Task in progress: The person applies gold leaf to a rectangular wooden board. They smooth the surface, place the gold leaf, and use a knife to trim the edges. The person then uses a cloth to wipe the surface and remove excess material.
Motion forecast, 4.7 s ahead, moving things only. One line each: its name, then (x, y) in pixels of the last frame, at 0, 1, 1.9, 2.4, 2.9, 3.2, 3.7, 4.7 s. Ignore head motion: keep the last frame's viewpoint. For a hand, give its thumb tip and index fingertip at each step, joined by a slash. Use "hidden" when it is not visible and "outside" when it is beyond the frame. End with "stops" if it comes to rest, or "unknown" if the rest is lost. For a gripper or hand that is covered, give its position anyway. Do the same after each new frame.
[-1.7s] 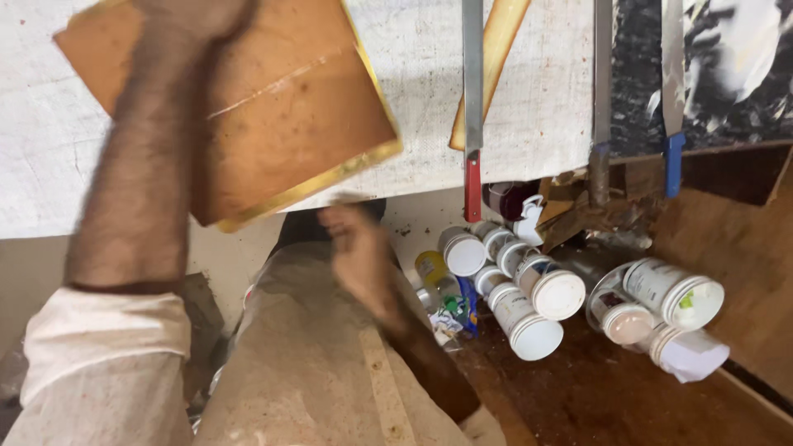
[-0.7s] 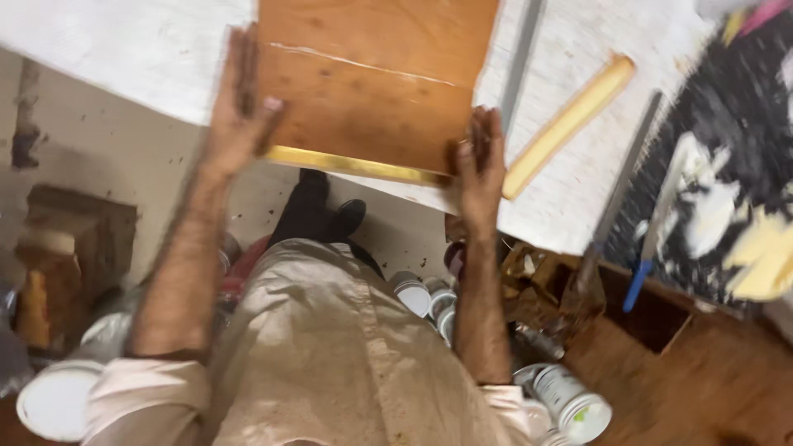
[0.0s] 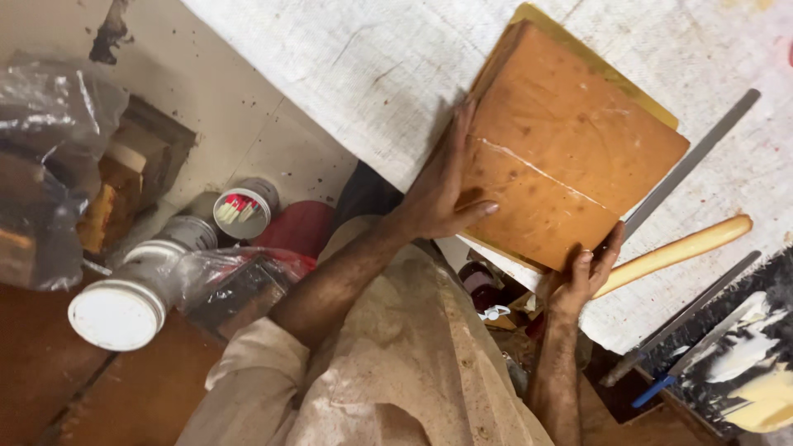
brown sponge cake slab: (564, 155) (593, 182) (585, 174) (585, 171) (574, 210) stops
long red-handled knife: (663, 192) (663, 192) (663, 192) (663, 192) (614, 231) (586, 235) (564, 239) (553, 235)
left hand: (497, 201)/(455, 110) (655, 204)/(662, 178) (650, 224)/(639, 197) unknown
right hand: (588, 256)/(622, 224) (534, 262)/(609, 239) (578, 235)/(605, 230) (515, 258)/(586, 223) (542, 317)/(553, 312) (528, 312)/(533, 314) (524, 317)/(533, 316) (523, 302)/(533, 301)

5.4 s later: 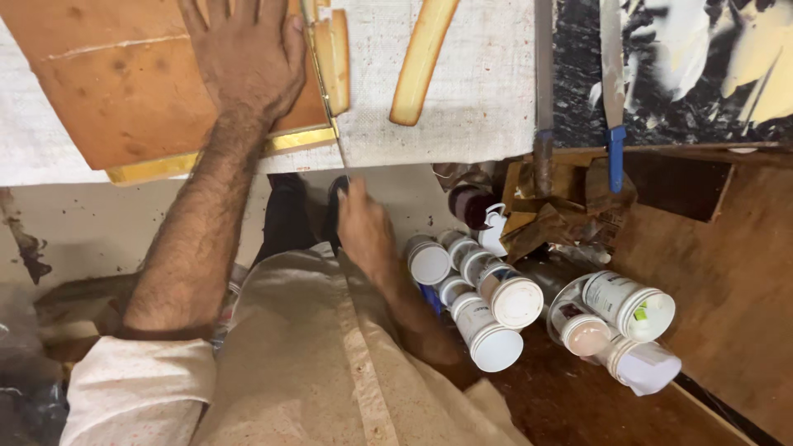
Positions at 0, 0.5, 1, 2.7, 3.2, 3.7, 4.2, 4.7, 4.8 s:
brown sponge cake slab: (155, 43) (160, 24) (155, 26) (163, 58) stops
gold cake board: (180, 59) (178, 37) (184, 52) (179, 64) stops
long red-handled knife: (325, 99) (395, 80) (371, 76) (277, 60) (290, 90) (293, 101) (298, 94) (306, 82) (303, 92)
cake trimming strips: (421, 56) (424, 31) (396, 47) stops
left hand: (288, 19)/outside (72, 164)/(113, 174) (85, 172)/(118, 120) outside (279, 36)/(269, 39) unknown
right hand: (341, 197)/(353, 187) (386, 190)/(396, 183) (374, 204)/(386, 190) (311, 193)/(325, 175) (311, 193)/(323, 187) (314, 192)/(326, 185) (310, 183)/(325, 171) (318, 186)/(330, 179) (316, 184)/(329, 177)

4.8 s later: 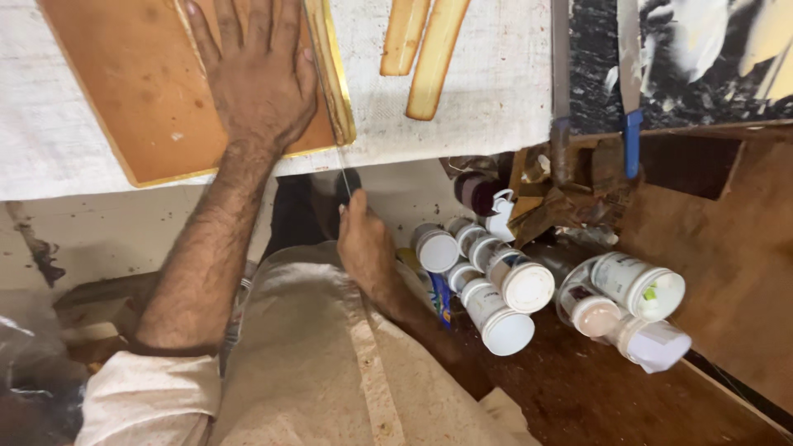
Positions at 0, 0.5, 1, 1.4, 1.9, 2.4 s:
brown sponge cake slab: (183, 62) (183, 62) (191, 46) (139, 58) (140, 63) (149, 40)
gold cake board: (198, 67) (198, 67) (211, 52) (159, 69) (150, 73) (162, 62)
long red-handled knife: (328, 99) (330, 74) (411, 29) outside outside outside
cake trimming strips: (425, 50) (425, 50) (445, 20) outside stops
left hand: (298, 51)/outside (296, 49)/outside (142, 169)/(89, 155) (72, 193)/(40, 194) (17, 147)/outside (61, 90)/outside
right hand: (338, 187)/(349, 179) (337, 204)/(351, 196) (395, 131)/(414, 103) (313, 152)/(298, 133) (317, 16)/(312, 1) (403, 153)/(425, 111)

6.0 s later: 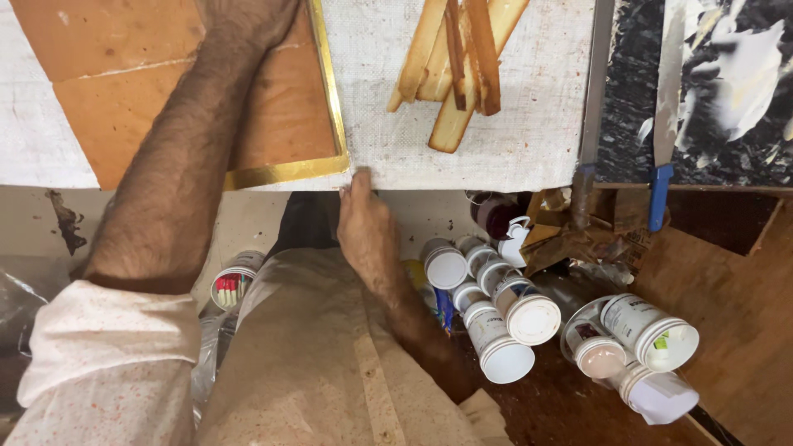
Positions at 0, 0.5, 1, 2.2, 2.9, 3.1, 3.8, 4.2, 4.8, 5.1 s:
brown sponge cake slab: (167, 62) (167, 62) (175, 79) (67, 41) (94, 49) (139, 52) (158, 52) (174, 99) (95, 81) (134, 67)
gold cake board: (204, 74) (204, 74) (204, 74) (204, 74) (204, 74) (204, 74) (183, 55) (210, 94) (135, 92) (170, 76)
long red-handled knife: (332, 87) (331, 102) (405, 116) (382, 64) stops
right hand: (343, 201)/(353, 191) (344, 209)/(357, 202) (385, 197)/(407, 186) (141, 74)/outside (152, 77)/outside (187, 93)/(223, 12) (298, 52)/outside (142, 150)/(132, 40) outside (269, 48)/outside

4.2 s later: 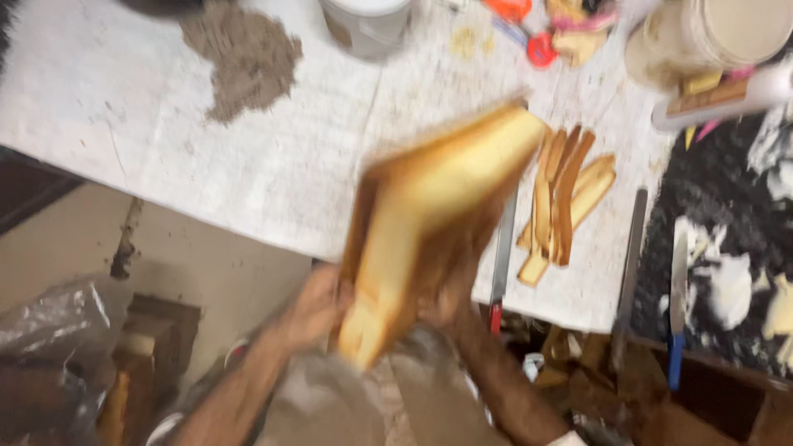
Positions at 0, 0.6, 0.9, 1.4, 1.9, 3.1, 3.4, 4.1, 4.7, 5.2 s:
brown sponge cake slab: (434, 223) (340, 190) (368, 189) (371, 189) (366, 197) (371, 194) (371, 194) (389, 202) (321, 220) outside
gold cake board: (415, 217) (338, 197) (368, 194) (368, 194) (368, 194) (368, 194) (368, 194) (372, 199) (310, 216) outside
frayed grey-brown rag: (245, 56) (245, 56) (245, 56) (245, 56) (245, 56) (245, 56) (245, 56) (245, 56) (245, 56) (236, 74)
left hand: (360, 291)/(370, 286) (298, 277)/(343, 239) (332, 343)/(342, 321) (350, 166)/(321, 105) (331, 209)/(301, 154) (365, 175)/(359, 131) (359, 230)/(360, 190) (299, 208)/(326, 200) (199, 257)/(225, 243) outside
right hand: (396, 243)/(422, 190) (484, 185)/(514, 152) (469, 205)/(490, 176) (428, 178)/(457, 147) (421, 237)/(448, 213) (366, 188)/(399, 150) (357, 232)/(387, 192) (468, 255)/(478, 242) (296, 322)/(319, 263) (242, 76)/(258, 25)

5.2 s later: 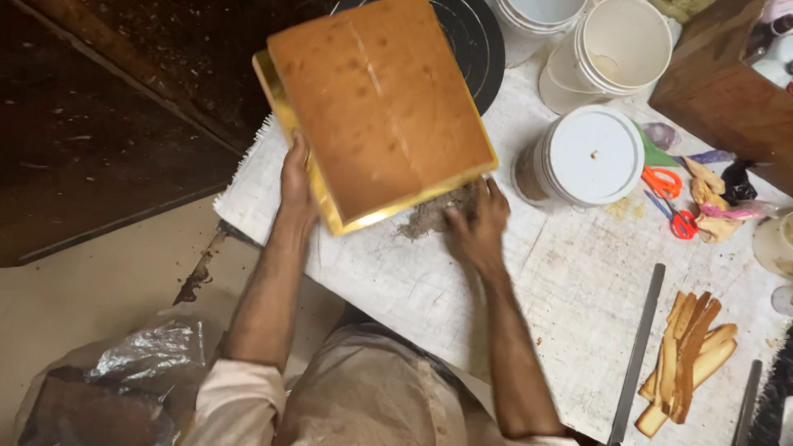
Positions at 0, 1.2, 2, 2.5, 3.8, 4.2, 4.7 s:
brown sponge cake slab: (378, 105) (406, 91) (406, 91) (406, 91) (406, 91) hidden hidden
gold cake board: (374, 121) (398, 105) (398, 105) (398, 105) (398, 105) hidden hidden
long red-handled knife: (634, 365) (634, 365) (627, 350) (725, 414) (697, 376) (614, 348) (623, 287)
cake trimming strips: (684, 357) (684, 357) (684, 357) (689, 343) (613, 318) (611, 304) (593, 291)
frayed grey-brown rag: (444, 211) (459, 284) (415, 221) hidden (386, 206) stops
dark baking tray with crumbs: hidden hidden hidden hidden hidden (300, 269) (370, 351)
left hand: (296, 134)/(325, 124) (452, 295)/(446, 261) (426, 238)/(410, 203) (717, 379)/(703, 327) (366, 275)/(361, 272) (365, 277)/(365, 272) (374, 405)/(362, 393)
right hand: (449, 214)/(476, 180) (441, 279)/(436, 265) (613, 427)/(626, 425) outside (613, 390)/(617, 378) (581, 387)/(592, 380) (633, 367)/(635, 347)

